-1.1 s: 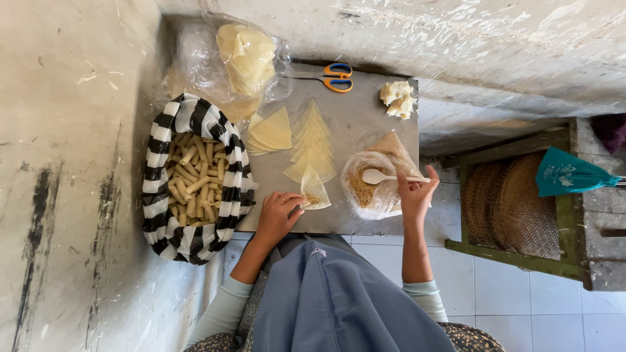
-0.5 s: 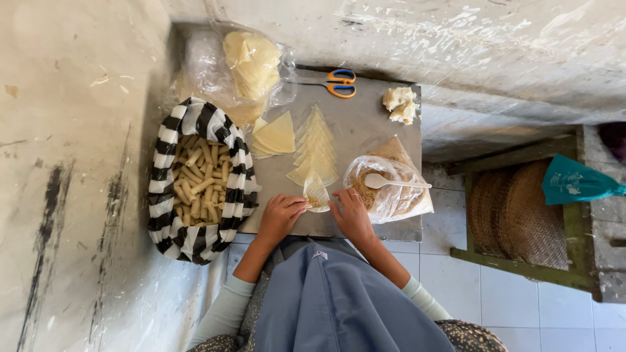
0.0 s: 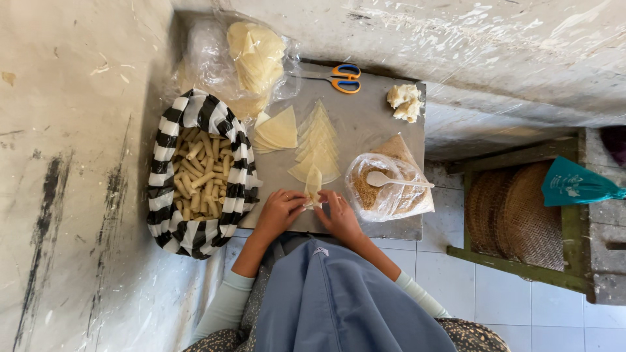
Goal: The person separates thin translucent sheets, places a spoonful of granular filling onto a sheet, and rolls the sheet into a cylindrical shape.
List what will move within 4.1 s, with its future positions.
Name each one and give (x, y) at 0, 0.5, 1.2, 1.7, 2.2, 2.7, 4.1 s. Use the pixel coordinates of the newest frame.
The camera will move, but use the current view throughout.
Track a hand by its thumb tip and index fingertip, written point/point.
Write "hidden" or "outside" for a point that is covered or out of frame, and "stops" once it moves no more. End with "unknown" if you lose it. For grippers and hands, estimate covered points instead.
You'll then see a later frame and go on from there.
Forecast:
left hand: (305, 209)/(307, 200) (308, 194)/(306, 192) (305, 202)/(303, 196) (308, 192)/(302, 189) (308, 193)/(304, 191) (309, 201)/(304, 197) (309, 191)/(306, 183)
right hand: (317, 207)/(322, 193) (318, 198)/(321, 191) (318, 203)/(319, 196) (319, 194)/(320, 190) (321, 195)/(321, 191) (321, 204)/(320, 197) (413, 184)/(436, 181)

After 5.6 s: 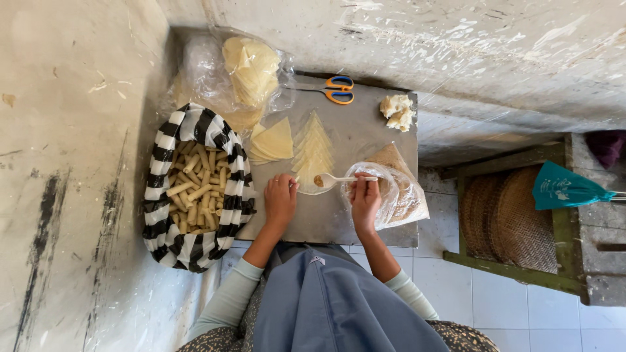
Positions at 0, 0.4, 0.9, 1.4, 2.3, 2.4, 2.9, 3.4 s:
white plastic spoon: (338, 180) (328, 189) (385, 185) stops
left hand: (298, 184)/(292, 182) (299, 186)/(291, 177) (307, 195)/(300, 179) (303, 193)/(304, 188) (302, 188)/(300, 185) stops
right hand: (361, 177)/(355, 177) (342, 192)/(336, 187) (409, 181)/(404, 181) (406, 187)/(431, 182) (326, 195)/(335, 180) (326, 193)/(333, 180) (312, 203)/(315, 182) (309, 204)/(311, 186)

